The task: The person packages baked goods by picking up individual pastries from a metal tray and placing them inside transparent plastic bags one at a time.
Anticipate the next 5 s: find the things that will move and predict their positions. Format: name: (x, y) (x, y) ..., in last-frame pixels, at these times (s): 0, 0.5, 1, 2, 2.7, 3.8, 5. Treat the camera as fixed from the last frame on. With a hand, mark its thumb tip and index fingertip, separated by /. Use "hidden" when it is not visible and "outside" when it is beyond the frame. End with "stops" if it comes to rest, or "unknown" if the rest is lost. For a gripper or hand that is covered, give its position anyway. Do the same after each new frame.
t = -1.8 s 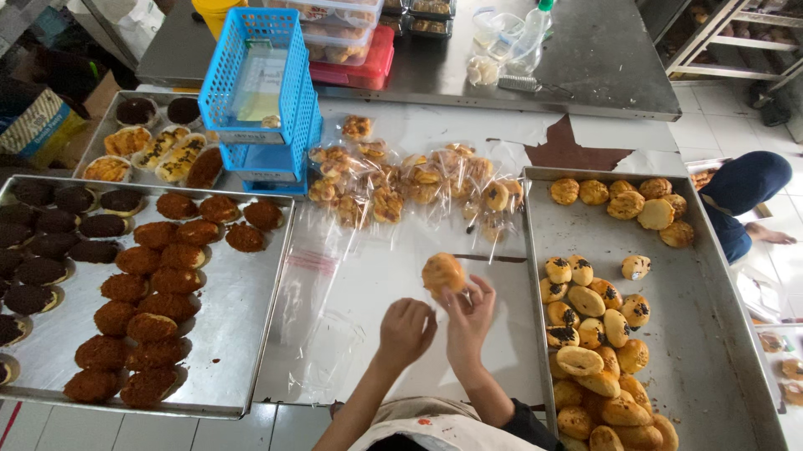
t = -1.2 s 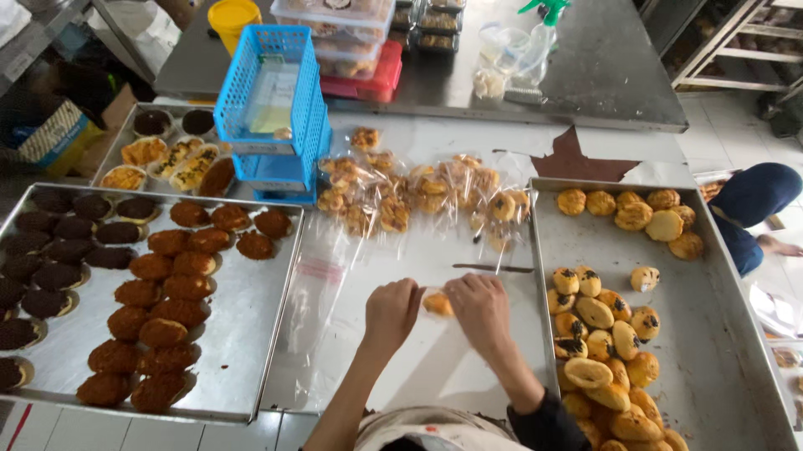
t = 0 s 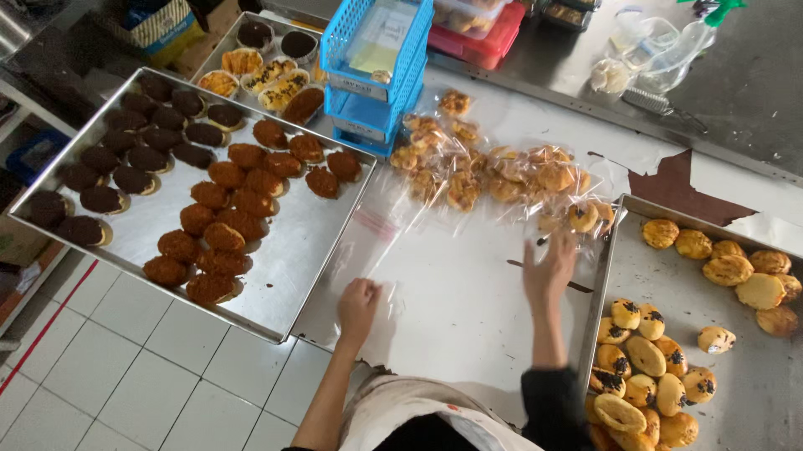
round golden pastry: (660, 233) (660, 233) (660, 233) (668, 225) (525, 300) (495, 297) (480, 294)
clear plastic bag: (383, 298) (455, 290) (491, 285) (480, 246) (485, 276) (487, 281) (480, 276)
left hand: (382, 289)/(375, 287) (447, 295)/(447, 285) (489, 301)/(477, 276) (469, 252)/(467, 244) (465, 276)/(463, 273) (459, 296)/(427, 264) (465, 296)/(460, 283)
right hand: (529, 241)/(553, 225) (487, 286)/(476, 284) (494, 290)/(494, 282) (658, 223)/(689, 236) (556, 304)/(546, 288) (502, 317)/(508, 301) (484, 317)/(514, 300)

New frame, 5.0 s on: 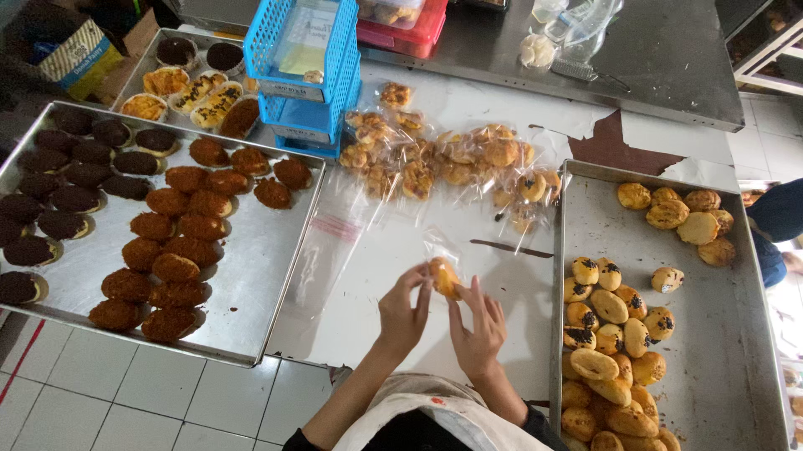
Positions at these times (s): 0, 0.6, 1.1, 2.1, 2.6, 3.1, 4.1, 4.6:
round golden pastry: (444, 278) (458, 289) (431, 270) (475, 135) stops
clear plastic bag: (442, 261) (456, 287) (433, 271) (474, 139) stops
stack of clear bags with pink strips: (319, 263) (319, 263) (319, 263) (322, 259) (389, 294) (394, 279) (405, 275) (412, 291)
left hand: (431, 283)/(424, 271) (447, 290)/(446, 283) (439, 286)/(434, 270) (337, 268)/(333, 264) (365, 299)/(352, 286) (341, 288)/(343, 288) (366, 285)/(363, 286) (373, 299)/(371, 280)
right hand: (452, 299)/(477, 276) (465, 282)/(465, 269) (459, 267)/(456, 261) (446, 232)/(450, 214) (443, 275)/(440, 271) (435, 281)/(433, 271) (473, 275)/(463, 270) (456, 283)/(457, 274)

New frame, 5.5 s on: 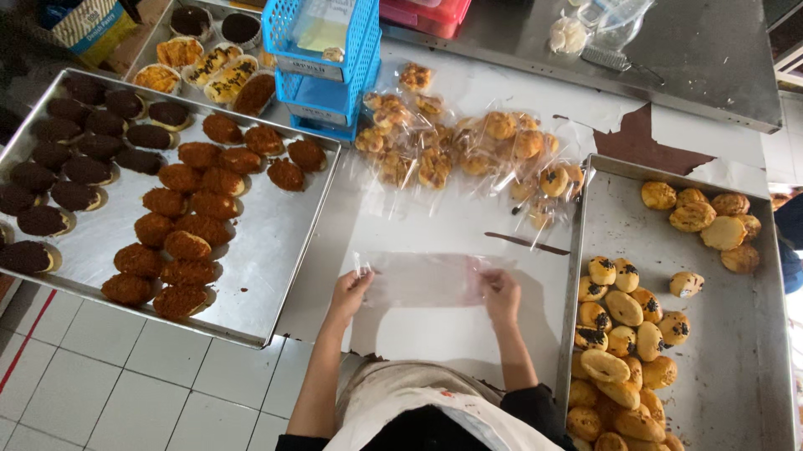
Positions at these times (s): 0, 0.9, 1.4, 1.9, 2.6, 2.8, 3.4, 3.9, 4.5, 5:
stack of clear bags with pink strips: (424, 279) (452, 271) (418, 276) (427, 279) stops
oval bun with chocolate sprinkles: (625, 274) (625, 274) (625, 274) (625, 274) (625, 274) (625, 274) (625, 274) (618, 274) (611, 274) (606, 269)
clear bag with pink strip: hidden hidden hidden hidden hidden hidden (424, 275) (444, 272) (456, 271) (457, 271)
left hand: (372, 274)/(374, 276) (396, 265)/(392, 251) (386, 268)/(374, 255) (410, 267)/(395, 236) (418, 236)/(418, 234) (390, 217)/(394, 217) (414, 241)/(416, 240) (443, 277)/(442, 281) (458, 271)/(457, 277) (463, 278)/(460, 280)
right hand: (484, 281)/(482, 271) (506, 277)/(507, 267) (465, 271)/(465, 267) (474, 267)/(461, 251) (457, 260)/(456, 247) (459, 277)/(462, 258) (440, 286)/(440, 275) (583, 259)/(612, 257) (614, 273)/(625, 277) (600, 273)/(615, 277)

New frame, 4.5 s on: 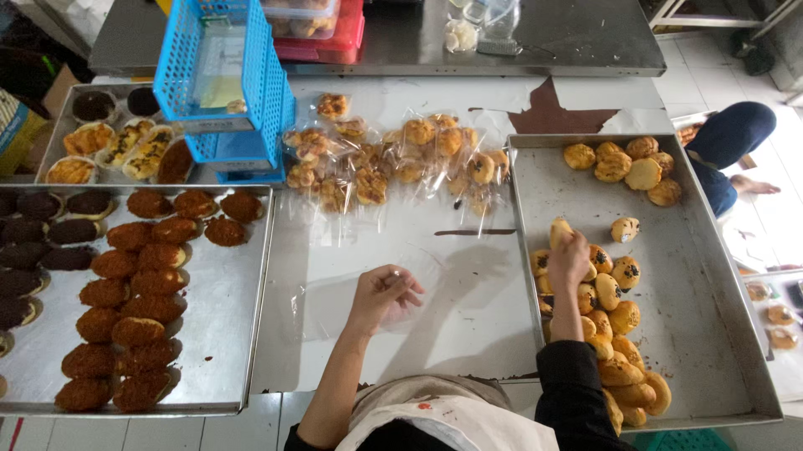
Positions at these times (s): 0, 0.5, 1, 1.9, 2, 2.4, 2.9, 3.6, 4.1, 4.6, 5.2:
oval bun with chocolate sprinkles: (561, 234) (554, 232) (507, 239) (448, 284) (444, 292) (422, 300) (430, 319) (519, 116) (515, 167) stops
clear bag with pink strip: (408, 278) (409, 278) (410, 282) (416, 316) (416, 318) (420, 318) (429, 311) (521, 125) (512, 171) stops
oval bun with chocolate sprinkles: (545, 237) (545, 237) (545, 237) (545, 237) (545, 237) (545, 237) (545, 237) (545, 237) (545, 237) (539, 233) (431, 272)
clear bag with pink strip: hidden hidden hidden hidden hidden hidden hidden hidden (370, 292) (375, 287) (398, 296)
left hand: (409, 278)/(411, 284) (416, 283)/(415, 285) (416, 286)/(417, 289) (423, 291)/(432, 301) (421, 289)/(434, 300) (417, 277)/(432, 287) (424, 288)/(430, 289) (395, 281)/(379, 266) (362, 274)/(358, 276) (373, 281)/(371, 273) (413, 287)/(412, 263)
right hand: (562, 233)/(573, 233) (548, 237)/(563, 236) (512, 246)/(510, 232) (458, 299)/(456, 266) (454, 301)/(451, 271) (440, 300)/(429, 277) (430, 308)/(436, 301) (525, 158)/(536, 143) (527, 208)/(538, 192) (542, 243)/(556, 228) (448, 283)/(439, 255)

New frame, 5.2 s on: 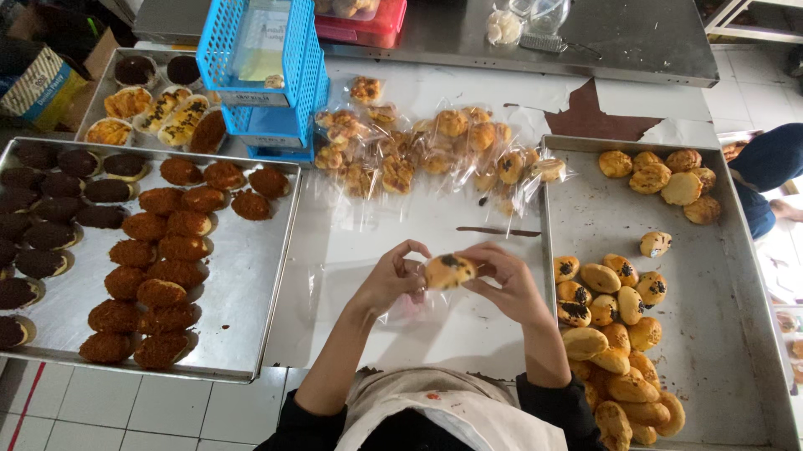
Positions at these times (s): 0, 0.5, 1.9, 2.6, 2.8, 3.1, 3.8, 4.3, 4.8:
oval bun with chocolate sprinkles: (449, 271) (453, 268) hidden (539, 226) stops
clear bag with pink strip: (412, 291) (433, 283) (507, 286) (536, 233) stops
oval bun with chocolate sprinkles: (566, 267) (566, 267) (566, 267) (566, 267) (568, 271) (569, 266) (457, 258) (434, 279) (436, 266)
clear bag with pink strip: hidden hidden hidden hidden (380, 274) (383, 271) (394, 278) (406, 295) (426, 279)
left hand: (427, 283)/(429, 259) (431, 285)/(434, 268) (470, 306)/(471, 280) (373, 274)/(364, 261) (375, 264)/(370, 265) (364, 252)/(367, 247) (380, 243)/(394, 245) (416, 259)/(419, 254) (427, 278)/(421, 243)
right hand: (463, 283)/(458, 255) (449, 276)/(458, 262) (473, 290)/(466, 286) (571, 258)/(571, 233) (570, 267)/(574, 250) (565, 269)/(575, 257) (477, 246)/(473, 234) (452, 270)/(450, 255) (439, 272)/(452, 251)

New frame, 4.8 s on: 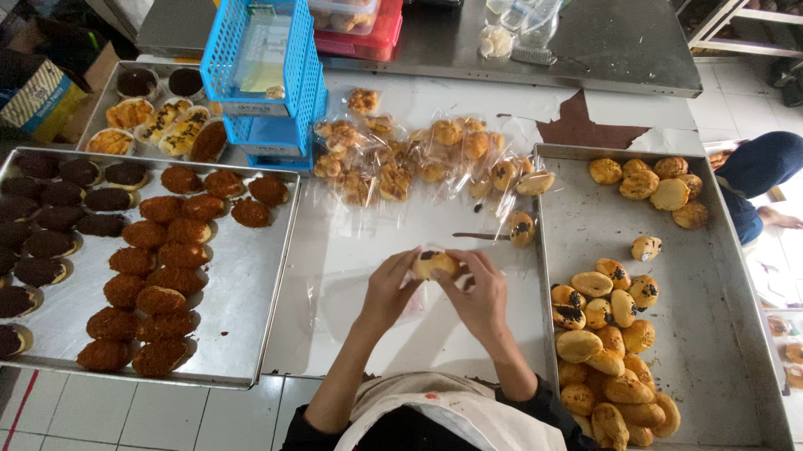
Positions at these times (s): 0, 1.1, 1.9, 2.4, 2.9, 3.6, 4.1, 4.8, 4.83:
oval bun with chocolate sprinkles: (434, 264) (429, 317) (527, 231) stops
clear bag with pink strip: (424, 281) (431, 305) (521, 245) stops
oval bun with chocolate sprinkles: (612, 273) (612, 273) (612, 273) (600, 269) (548, 245) (444, 258) (426, 270) (449, 246) (448, 244)
clear bag with pink strip: hidden hidden hidden (372, 286) (374, 280) (402, 284) (400, 283) (407, 276) (407, 276)
left hand: (424, 280)/(419, 245) (435, 303)/(441, 292) (358, 274)/(355, 270) (365, 265)/(361, 263) (360, 263)/(356, 260) (401, 270)/(416, 275) (400, 260)/(391, 258) (415, 285)/(405, 251) (415, 285)/(405, 250)
right hand: (437, 273)/(449, 252) (435, 307)/(433, 292) (519, 233)/(531, 206) (586, 273)/(607, 269) (540, 252)/(558, 240) (454, 257)/(449, 242) (429, 281)/(428, 258) (470, 252)/(470, 247) (469, 253)/(470, 248)

